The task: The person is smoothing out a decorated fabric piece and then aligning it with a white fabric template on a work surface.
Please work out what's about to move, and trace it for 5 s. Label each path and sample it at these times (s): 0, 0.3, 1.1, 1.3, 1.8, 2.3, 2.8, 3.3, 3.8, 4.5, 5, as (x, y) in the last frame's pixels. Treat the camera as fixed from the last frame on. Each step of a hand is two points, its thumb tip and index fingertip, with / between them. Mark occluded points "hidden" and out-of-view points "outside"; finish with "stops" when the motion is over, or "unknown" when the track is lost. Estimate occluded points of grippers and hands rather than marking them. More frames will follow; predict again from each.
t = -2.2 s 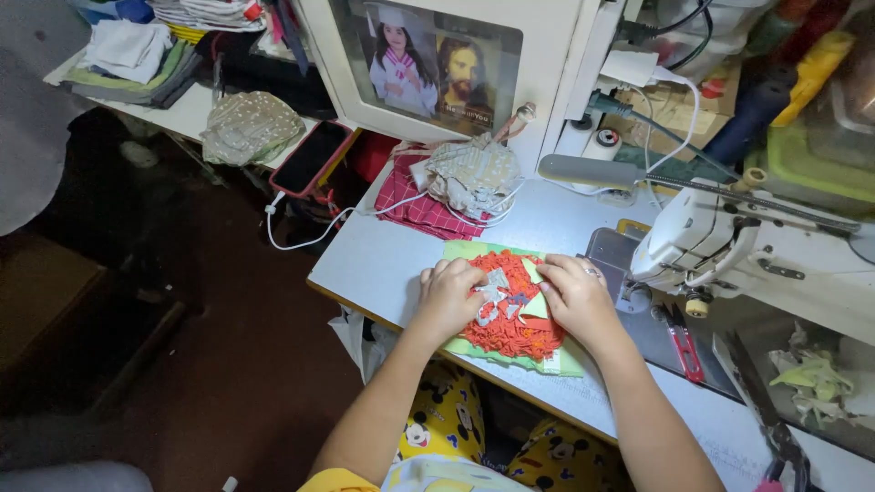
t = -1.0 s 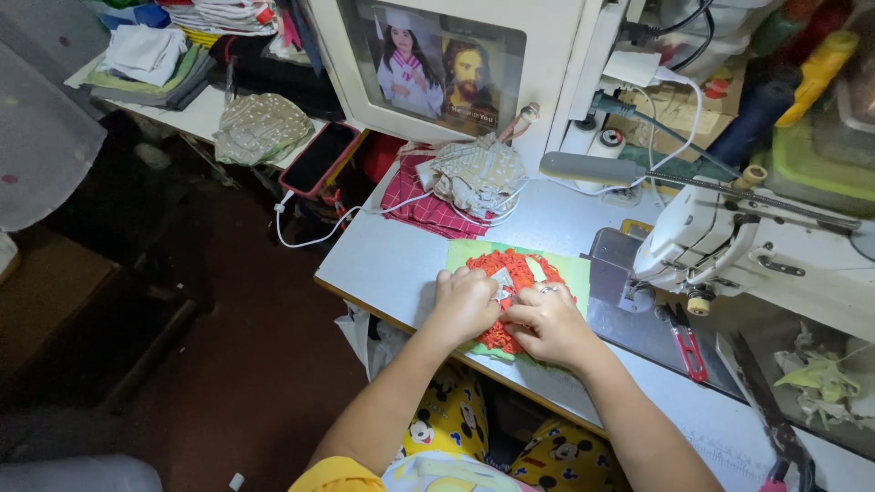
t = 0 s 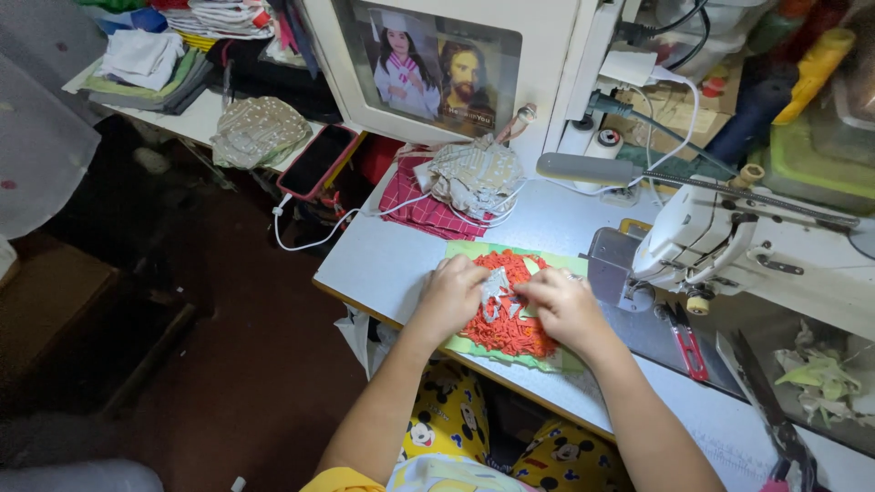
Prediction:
bunch of beige dotted fabric: (474, 176) (474, 176) (474, 176) (474, 176) (474, 176) (474, 176) (474, 176) (474, 176) (474, 176) (483, 170) (358, 73)
left hand: (480, 290)/(489, 279) (527, 306)/(518, 267) (540, 313)/(536, 272) (540, 309)/(535, 273) (452, 272)/(463, 242) (508, 297)/(508, 261) (541, 310)/(537, 266) (550, 328)/(552, 288) (550, 323)/(553, 291) (471, 131)/(473, 123) (293, 38)/outside
right hand: (541, 302)/(520, 293) (553, 276)/(541, 262) (559, 288)/(553, 286) (666, 349)/(656, 344) (839, 387)/(841, 378) (868, 378)/(871, 371) (756, 355)/(775, 342) (736, 386)/(765, 352) (639, 416)/(657, 373) (565, 410)/(567, 377) (565, 403)/(565, 374)

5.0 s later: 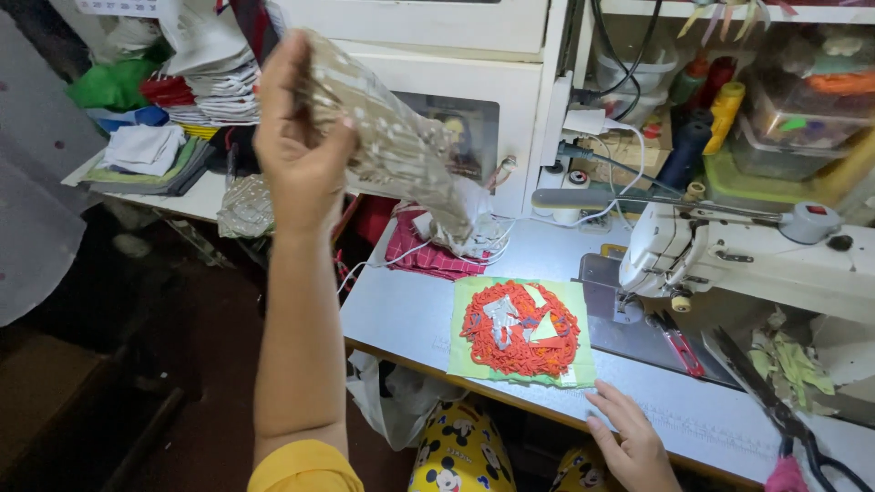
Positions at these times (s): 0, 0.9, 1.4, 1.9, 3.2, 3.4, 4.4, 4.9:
green fabric square with orange scraps: (521, 331) (521, 331) (521, 331) (521, 331) (556, 354) (550, 359) stops
beige dotted fabric piece: hidden hidden hidden hidden (410, 297) (405, 300) (477, 301) (459, 412)
beige dotted fabric piece: hidden (394, 292) (405, 283) (430, 192) (436, 310) stops
bunch of beige dotted fabric: (390, 144) (431, 171) (463, 229) (463, 262) (411, 252) stops
left hand: (349, 121)/(296, 40) (389, 309)/(391, 285) (421, 310)/(420, 283) (440, 225)/(438, 190) (375, 268)/(387, 259) (374, 257)/(401, 257) (432, 290)/(431, 278) (428, 372)/(431, 369)
right hand: (590, 420)/(584, 393) (463, 179)/(456, 150) (479, 265)/(476, 260) (521, 238)/(514, 218) (507, 350)/(508, 324) (470, 346)/(469, 320) (521, 296)/(525, 292) (502, 399)/(497, 396)

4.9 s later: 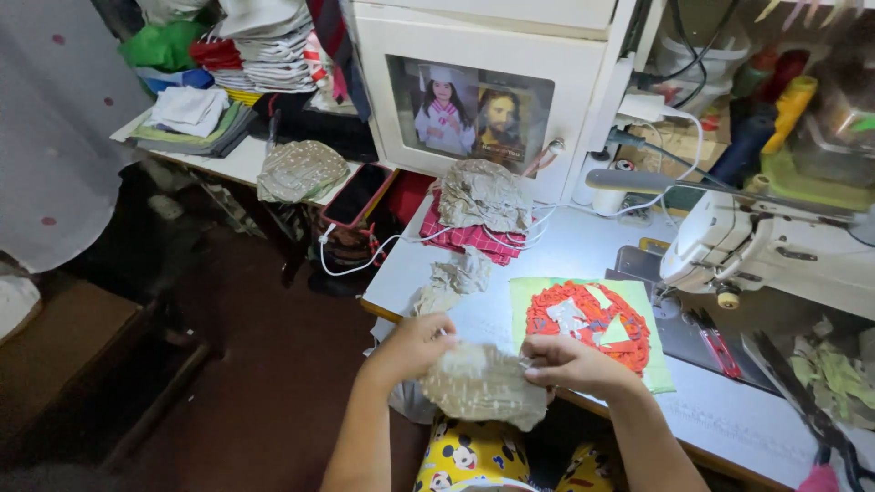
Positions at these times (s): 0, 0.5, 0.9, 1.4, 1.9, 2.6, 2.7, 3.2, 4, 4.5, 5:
beige dotted fabric piece: (483, 384) (520, 332) (485, 197) (482, 204) (482, 204) (482, 204) (482, 204) (482, 204) (485, 207) (479, 205) (485, 290)
beige dotted fabric piece: (454, 282) (459, 277) (407, 321) (433, 294) (452, 281) (432, 287) (418, 306) (438, 325) (462, 274) (462, 277) (450, 275)
left hand: (452, 343)/(455, 341) (442, 270)/(440, 272) (384, 294)/(383, 292) (404, 260)/(404, 262) (415, 273)/(409, 268) (398, 296)/(402, 278) (405, 300)/(421, 282) (394, 319)/(420, 298) (476, 287)/(467, 265) (479, 286)/(468, 262) (475, 308)/(449, 255)
right hand: (525, 377)/(520, 374) (530, 299)/(531, 300) (523, 174)/(532, 164) (494, 247)/(443, 263) (494, 259)/(493, 248) (496, 246)/(498, 237) (467, 277)/(455, 247) (467, 332)/(462, 316) (498, 228)/(505, 212) (496, 192)/(499, 192) (522, 282)/(509, 280)

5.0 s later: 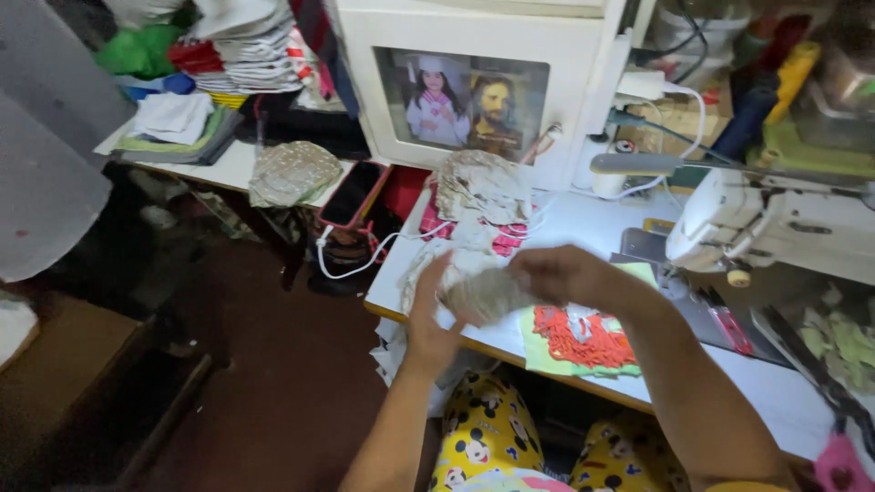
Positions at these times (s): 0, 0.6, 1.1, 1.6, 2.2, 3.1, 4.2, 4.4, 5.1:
beige dotted fabric piece: (487, 295) (645, 412) (621, 342) (605, 333) (589, 300) (589, 303) stops
left hand: (478, 313)/(447, 259) (591, 401)/(595, 409) (562, 317)/(557, 297) (556, 321)/(558, 301) (538, 307)/(542, 278) (549, 348)/(542, 350) (538, 289)/(538, 278) (544, 288)/(541, 283) (546, 273)/(540, 264)
right hand: (525, 282)/(510, 280) (650, 411)/(636, 393) (649, 317)/(647, 301) (653, 306)/(651, 296) (628, 277)/(635, 273) (572, 322)/(584, 277) (555, 361)/(560, 302) stops

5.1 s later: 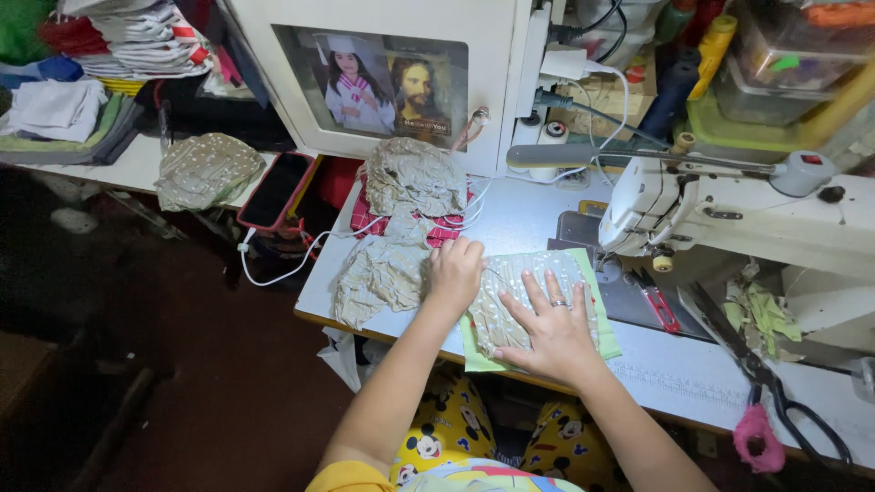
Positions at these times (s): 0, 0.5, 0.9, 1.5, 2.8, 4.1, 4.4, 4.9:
left hand: (486, 263)/(478, 255) (522, 291)/(524, 281) (545, 308)/(524, 268) (547, 309)/(526, 269) (535, 325)/(528, 275) (571, 314)/(580, 278) (586, 337)/(586, 282) (588, 335)/(585, 277)
right hand: (496, 355)/(501, 295) (503, 353)/(507, 300) (573, 282)/(571, 264) (576, 265)/(570, 261) (559, 289)/(562, 270) (604, 351)/(608, 352) (608, 361)/(606, 359) (600, 304)/(601, 271)

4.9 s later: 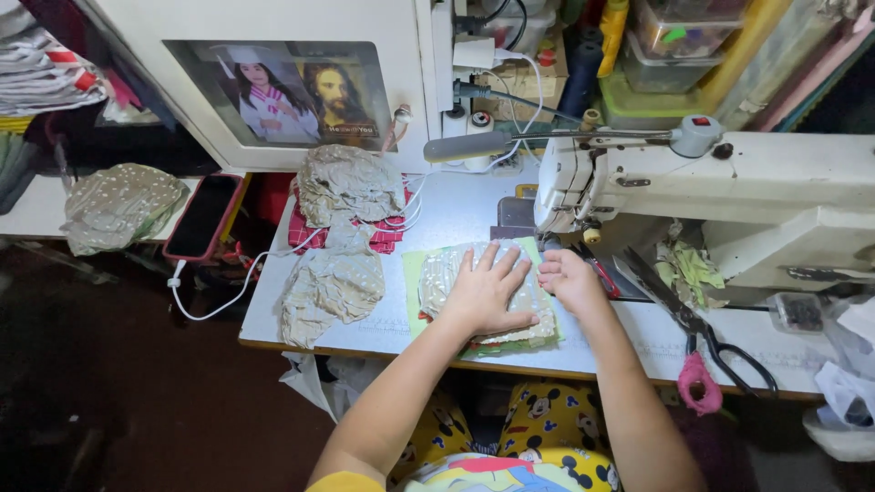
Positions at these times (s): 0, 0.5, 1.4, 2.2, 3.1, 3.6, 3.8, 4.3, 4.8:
left hand: (536, 319)/(527, 263) (535, 316)/(526, 259) (536, 320)/(532, 278) (534, 341)/(543, 291) (438, 311)/(423, 292) (445, 314)/(434, 300) (423, 319)/(424, 305) (414, 328)/(425, 324) (429, 326)/(433, 326)
right hand: (547, 286)/(544, 254) (536, 283)/(537, 253) (537, 314)/(533, 303) (544, 283)/(533, 264) (469, 308)/(481, 269) (462, 310)/(480, 269) (462, 308)/(479, 268) (459, 311)/(479, 267) (479, 297)/(482, 264)

